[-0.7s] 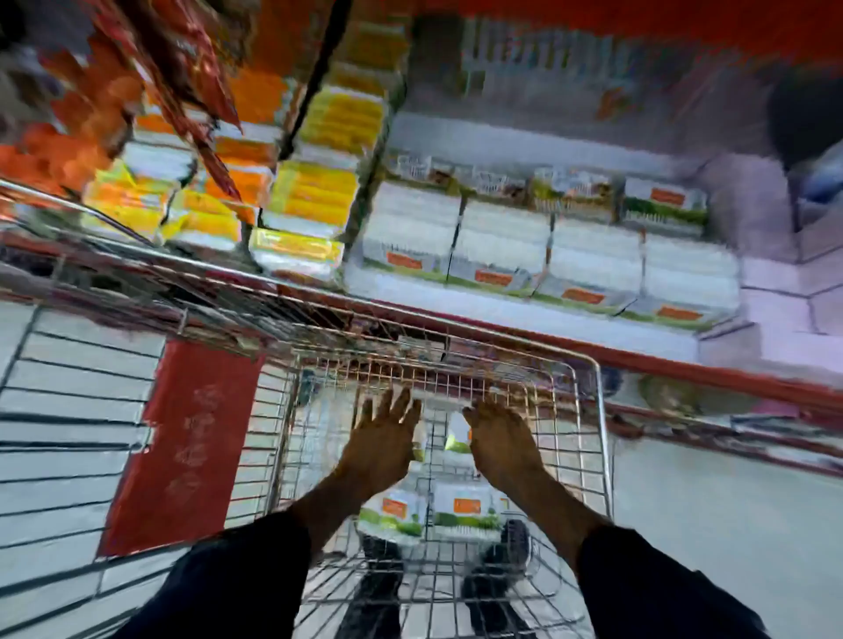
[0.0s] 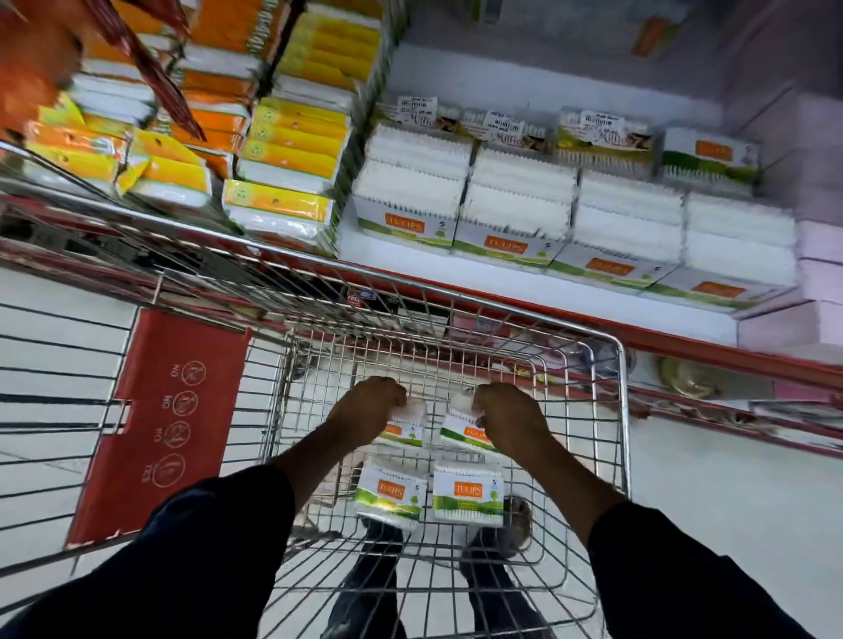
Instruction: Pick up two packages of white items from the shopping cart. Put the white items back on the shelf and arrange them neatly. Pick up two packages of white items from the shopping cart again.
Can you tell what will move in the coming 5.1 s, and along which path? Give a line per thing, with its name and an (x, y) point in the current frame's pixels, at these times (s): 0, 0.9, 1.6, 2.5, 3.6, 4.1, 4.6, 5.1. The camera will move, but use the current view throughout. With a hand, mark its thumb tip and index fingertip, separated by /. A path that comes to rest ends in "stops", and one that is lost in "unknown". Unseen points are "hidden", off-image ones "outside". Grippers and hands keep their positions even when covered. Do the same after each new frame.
white cotton swab pack with green and orange label: (400, 426) (403, 208) (407, 244) (395, 239) stops
white cotton swab pack with green and orange label: (469, 427) (505, 228) (487, 259) (507, 262) stops
white cotton swab pack with green and orange label: (391, 494) (391, 494) (391, 494) (391, 494) (408, 406) (658, 296) (730, 279) (671, 286)
white cotton swab pack with green and orange label: (468, 494) (468, 494) (468, 494) (468, 494) (514, 414) (834, 311) (830, 300) (758, 304)
left hand: (377, 411)/(397, 403) (357, 237)/(395, 201) (364, 264)/(410, 233) (407, 481)/(408, 412) (359, 429)/(390, 411) (572, 315)/(612, 283) (660, 295)/(695, 271) (618, 301)/(651, 281)
right hand: (485, 416)/(479, 405) (542, 279)/(523, 241) (519, 291)/(495, 254) (463, 491)/(464, 429) (548, 454)/(533, 425) outside/(841, 324) outside (812, 326)/(779, 292)

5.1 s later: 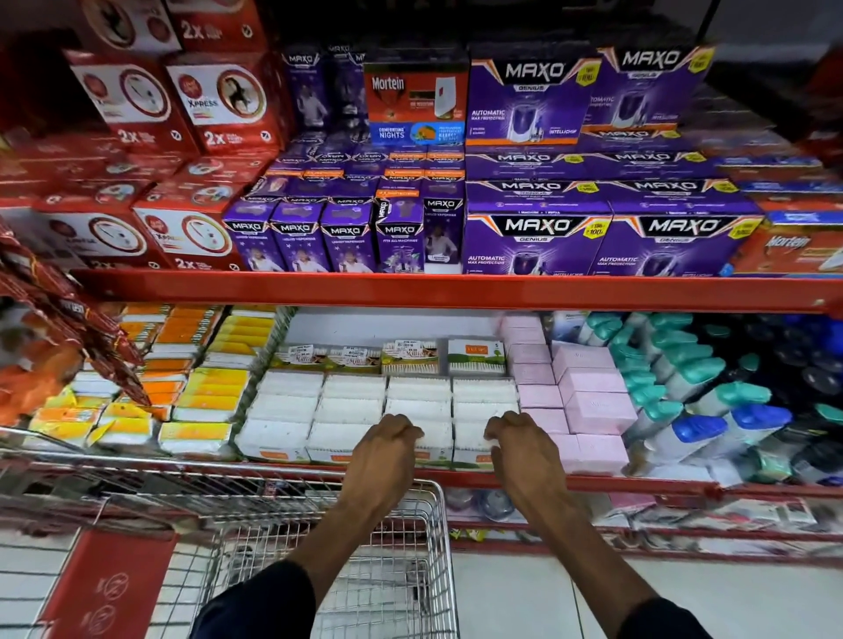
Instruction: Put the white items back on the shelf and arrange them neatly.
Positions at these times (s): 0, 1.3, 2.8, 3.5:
left hand: (400, 458)/(417, 441) (412, 458)/(428, 435) (282, 489)/(279, 435) (413, 498)/(415, 447)
right hand: (508, 452)/(487, 434) (483, 454)/(470, 430) (310, 481)/(325, 429) (447, 478)/(468, 435)

